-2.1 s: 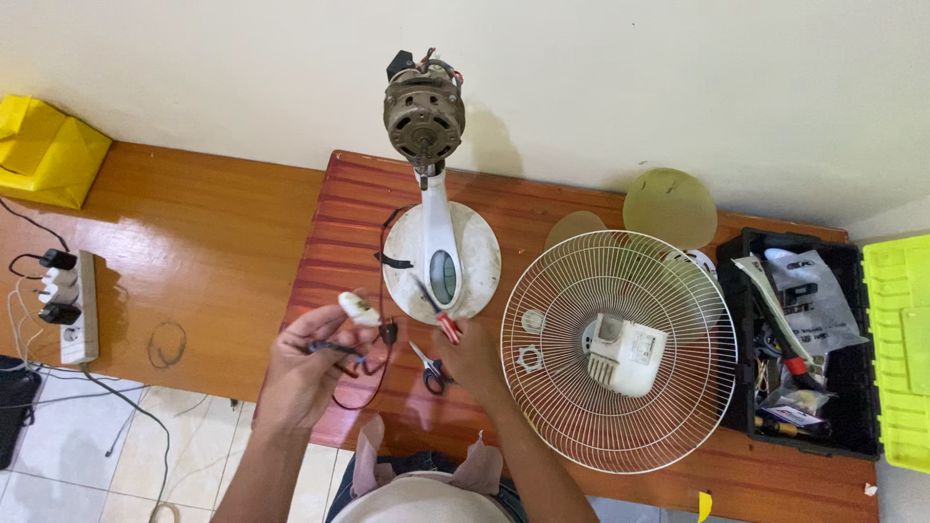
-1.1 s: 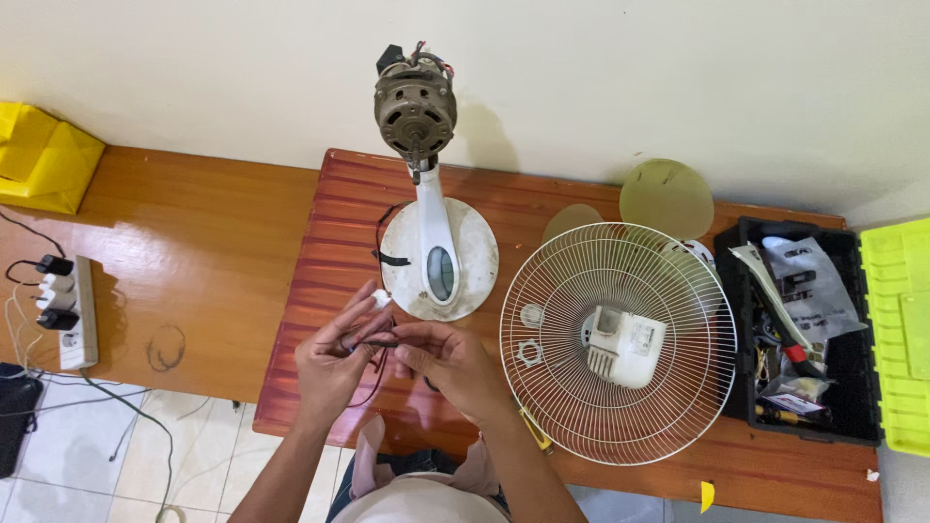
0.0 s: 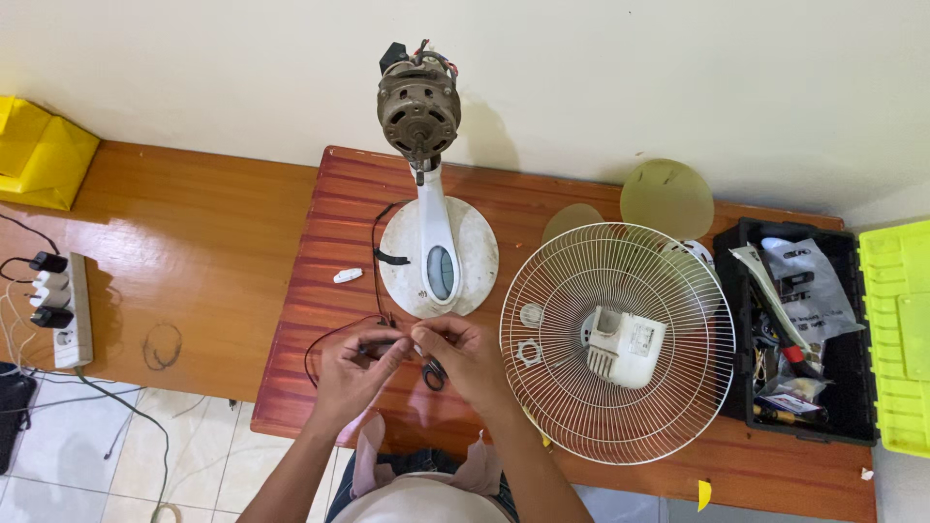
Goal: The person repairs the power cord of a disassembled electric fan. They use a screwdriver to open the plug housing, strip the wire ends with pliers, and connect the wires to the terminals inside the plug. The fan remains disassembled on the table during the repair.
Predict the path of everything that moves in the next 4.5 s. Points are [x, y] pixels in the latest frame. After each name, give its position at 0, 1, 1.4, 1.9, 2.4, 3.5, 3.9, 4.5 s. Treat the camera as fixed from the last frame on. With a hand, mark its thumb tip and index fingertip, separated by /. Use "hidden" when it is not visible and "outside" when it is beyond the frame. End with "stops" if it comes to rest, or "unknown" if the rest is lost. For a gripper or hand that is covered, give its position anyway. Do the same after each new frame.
black-handled scissors: [433, 370] [413, 407] [398, 410] [393, 408] [393, 413] [393, 420] stops
black and red power cord: [373, 349] [311, 381] [319, 401] [325, 417] [324, 427] [319, 437] [315, 442] [311, 446]
left hand: [402, 347]/[403, 336] [344, 377]/[338, 369] [364, 391]/[351, 379] [366, 386]/[344, 381] [376, 394]/[340, 388] [374, 412]/[345, 396] [375, 415]/[347, 403] [374, 417]/[349, 405]
right hand: [422, 331]/[416, 331] [416, 453]/[439, 410] [413, 460]/[435, 410] [407, 456]/[433, 413] [409, 456]/[439, 403] [417, 465]/[444, 404] [417, 472]/[443, 409] [425, 455]/[446, 392]

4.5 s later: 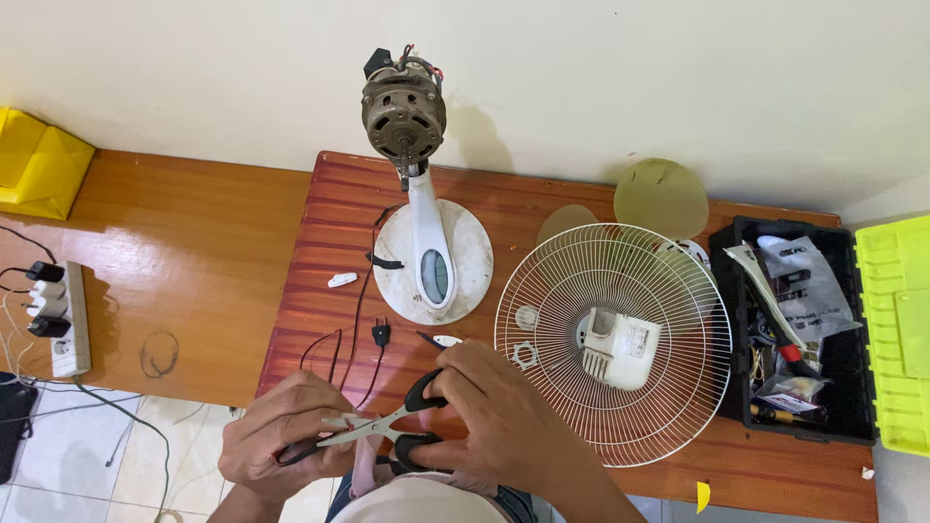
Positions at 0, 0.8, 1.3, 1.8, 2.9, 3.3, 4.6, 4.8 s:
black-handled scissors: [385, 426] [383, 416] [383, 420] [422, 401] hidden hidden [417, 401] [417, 401]
black and red power cord: [302, 447] [314, 436] [313, 440] [313, 426] [331, 375] [315, 390] [372, 327] [366, 329]
left hand: [365, 418]/[340, 407] [366, 402]/[328, 399] [371, 413]/[328, 401] [362, 394]/[343, 382] [362, 375]/[360, 356] [359, 383]/[346, 369] [407, 320]/[408, 303] [402, 320]/[402, 303]
right hand: [417, 456]/[437, 393] [398, 469]/[428, 413] [399, 458]/[434, 406] [417, 445]/[437, 381] [388, 410]/[366, 363] [380, 404]/[367, 359] [418, 316]/[425, 306] [412, 318]/[421, 309]

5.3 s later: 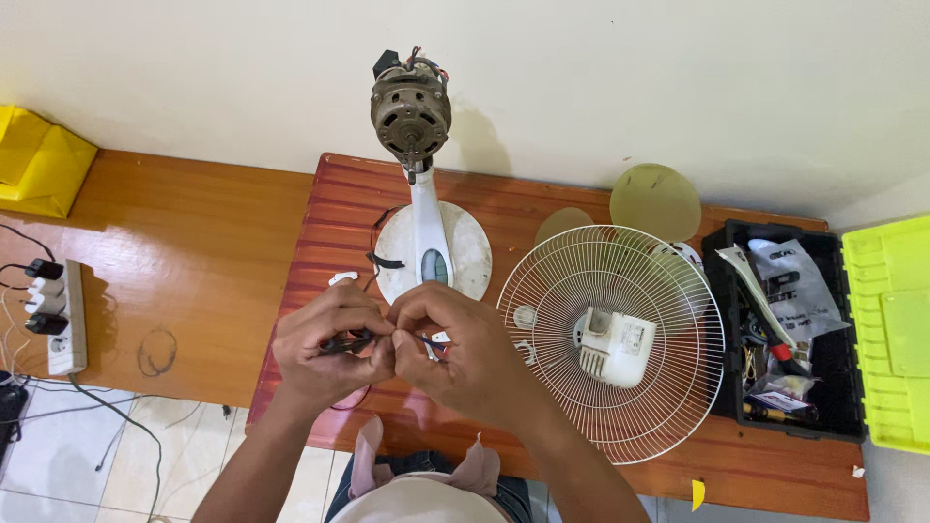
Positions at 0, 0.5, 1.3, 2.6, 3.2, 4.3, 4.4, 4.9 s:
black and red power cord: [349, 343] [353, 334] [338, 327] [340, 329] [340, 318] [408, 367] [405, 371] [326, 353]
left hand: [395, 329]/[383, 321] [399, 331]/[383, 319] [390, 312]/[380, 303] [391, 317]/[379, 311] [393, 309]/[378, 302] [451, 349]/[438, 344] [444, 350]/[431, 347] [388, 329]/[377, 314]
right hand: [396, 341]/[400, 328] [402, 329]/[401, 327] [393, 314]/[395, 311] [394, 310]/[399, 317] [396, 312]/[393, 310] [464, 355]/[462, 339] [457, 355]/[458, 339] [398, 333]/[405, 321]

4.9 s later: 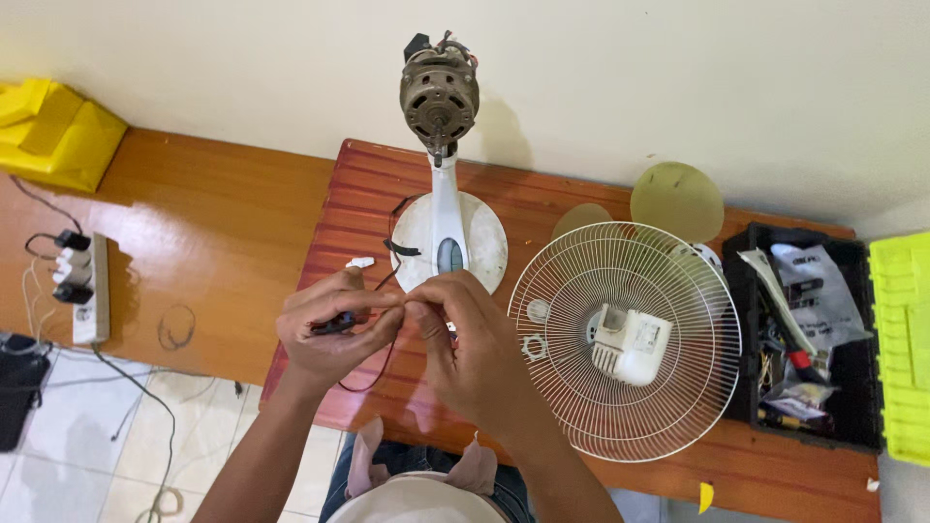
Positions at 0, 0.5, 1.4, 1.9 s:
black and red power cord: [339, 323] [348, 302] [344, 329] [369, 313]
left hand: [400, 306]/[390, 289] [379, 303]/[387, 271] [375, 334]/[381, 313] [359, 310]/[372, 291]
right hand: [411, 305]/[418, 295] [427, 312]/[427, 304] [398, 337]/[399, 306] [406, 314]/[404, 275]

